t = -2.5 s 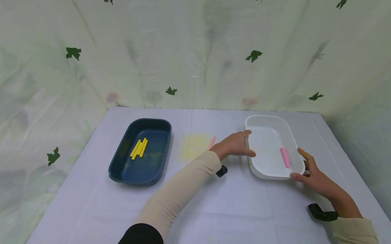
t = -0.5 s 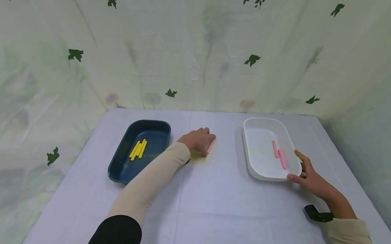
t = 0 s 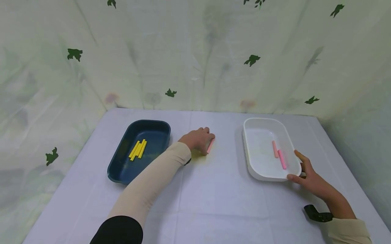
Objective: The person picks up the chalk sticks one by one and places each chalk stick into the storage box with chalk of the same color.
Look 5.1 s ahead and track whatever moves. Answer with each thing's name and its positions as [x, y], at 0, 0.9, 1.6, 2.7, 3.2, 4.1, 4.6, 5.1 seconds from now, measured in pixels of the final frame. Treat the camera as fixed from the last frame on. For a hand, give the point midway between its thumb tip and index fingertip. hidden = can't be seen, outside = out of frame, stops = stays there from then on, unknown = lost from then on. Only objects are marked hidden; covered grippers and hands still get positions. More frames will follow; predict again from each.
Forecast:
light pink chalk stick: [210, 146] [211, 141] [218, 132] [238, 139] [244, 140] [248, 140] stops
left hand: [205, 146] [206, 141] [213, 132] [232, 140] [240, 143] [243, 141] stops

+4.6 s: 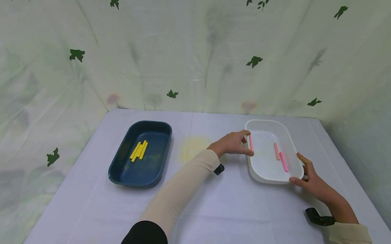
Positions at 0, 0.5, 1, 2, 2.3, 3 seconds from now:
light pink chalk stick: [251, 143] [252, 143] [251, 142] [275, 152] stops
left hand: [246, 143] [247, 143] [247, 143] [245, 143] [233, 139] [194, 165]

